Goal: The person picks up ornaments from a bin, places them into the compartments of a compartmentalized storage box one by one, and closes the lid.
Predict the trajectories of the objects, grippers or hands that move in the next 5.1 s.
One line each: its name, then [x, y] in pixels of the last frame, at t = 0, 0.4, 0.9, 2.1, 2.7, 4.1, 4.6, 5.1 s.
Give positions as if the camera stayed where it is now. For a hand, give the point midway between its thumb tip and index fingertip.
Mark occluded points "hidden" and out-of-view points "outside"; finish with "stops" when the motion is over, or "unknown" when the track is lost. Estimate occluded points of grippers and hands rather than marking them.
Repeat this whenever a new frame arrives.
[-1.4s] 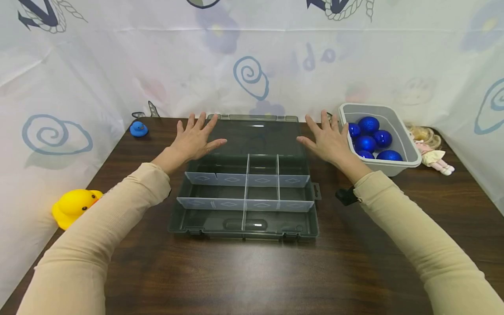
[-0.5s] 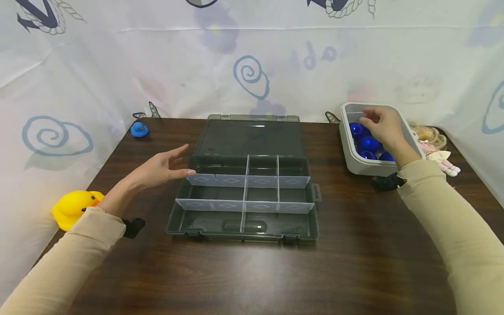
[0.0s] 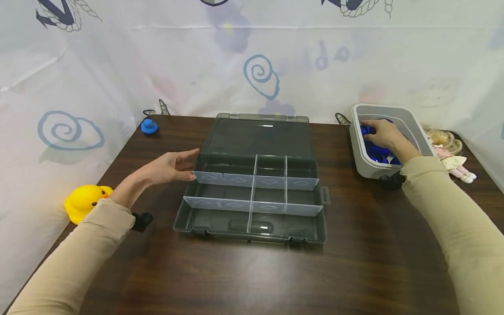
shiny blue ball ornament: [367, 130] [368, 131] [383, 117] [246, 154] [237, 169] stops
glittery blue ball ornament: [386, 129] [386, 129] [386, 129] [386, 129] [386, 129] [389, 129] [374, 128] [372, 129]
right hand: [356, 129] [358, 130] [374, 112] [238, 150] [241, 154] [381, 120] [369, 124] [367, 123]

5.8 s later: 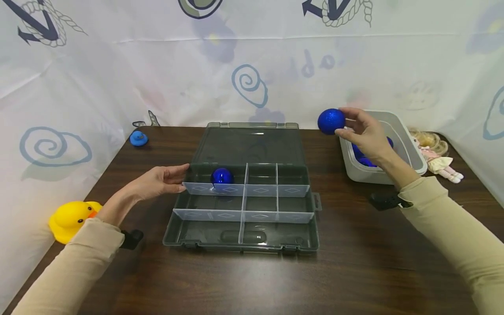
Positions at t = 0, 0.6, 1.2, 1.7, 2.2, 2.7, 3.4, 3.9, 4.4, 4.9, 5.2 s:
glittery blue ball ornament: [332, 122] [267, 149] [259, 170] [264, 178] stops
satin blue ball ornament: [358, 150] [358, 150] [358, 150] [358, 150] [358, 150] [358, 150] [361, 145] [368, 129] [323, 141] [298, 169] [295, 176]
right hand: [330, 121] [268, 147] [255, 168] [261, 163] [339, 125] [350, 136] [350, 139] [361, 124] [321, 138] [293, 167] [291, 174]

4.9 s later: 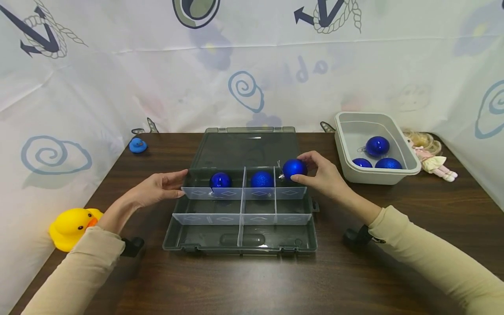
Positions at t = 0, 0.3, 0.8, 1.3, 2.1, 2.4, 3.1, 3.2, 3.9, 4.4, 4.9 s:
satin blue ball ornament: [295, 171] [292, 178] [286, 181] stops
shiny blue ball ornament: [377, 147] [377, 147] [377, 147] [377, 147] [374, 148] [374, 149] [354, 128] [342, 127] [247, 179] [228, 192] [216, 206]
right hand: [289, 169] [287, 176] [318, 145] [366, 133] [367, 141] [368, 143] [350, 125] [339, 126] [244, 175] [225, 189] [228, 193]

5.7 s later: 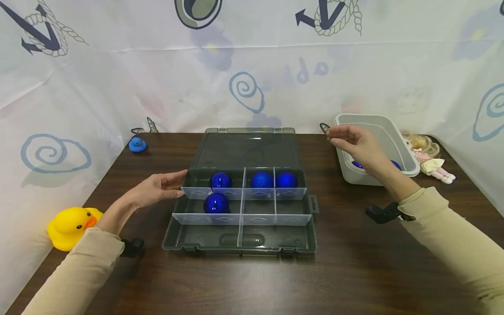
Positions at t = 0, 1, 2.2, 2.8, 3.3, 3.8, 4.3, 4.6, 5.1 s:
shiny blue ball ornament: [358, 164] [359, 163] [321, 151] [272, 188] [260, 193] [261, 200] [260, 206] stops
right hand: [322, 137] [349, 163] [319, 147] [269, 185] [257, 190] [257, 197] [281, 170] [328, 147] [370, 148]

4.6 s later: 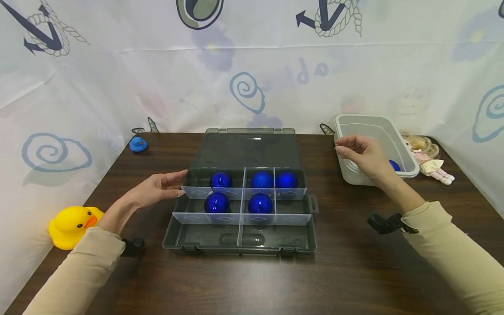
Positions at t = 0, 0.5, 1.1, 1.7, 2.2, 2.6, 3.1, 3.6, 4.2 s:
glittery blue ball ornament: [392, 166] [392, 166] [392, 166] [380, 166] [376, 166] [366, 146] [325, 167] [306, 194] [294, 199]
right hand: [328, 148] [370, 149] [372, 156] [366, 162] [363, 161] [358, 139] [318, 160] [294, 188] [285, 195]

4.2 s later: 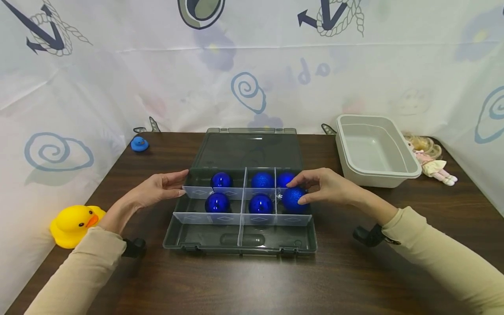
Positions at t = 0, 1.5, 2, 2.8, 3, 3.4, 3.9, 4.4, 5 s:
gray compartment storage box with hinged lid: [245, 196] [245, 196] [244, 194] [244, 176] [245, 169] [249, 162] [251, 166] stops
glittery blue ball ornament: [295, 199] [281, 194] stops
left hand: [180, 182] [189, 143] [192, 140] [182, 121] [181, 120] [179, 134] [185, 159] [195, 165] [287, 170]
right hand: [286, 195] [297, 145] [294, 141] [298, 120] [300, 119] [304, 129] [305, 155] [302, 166] [314, 167]

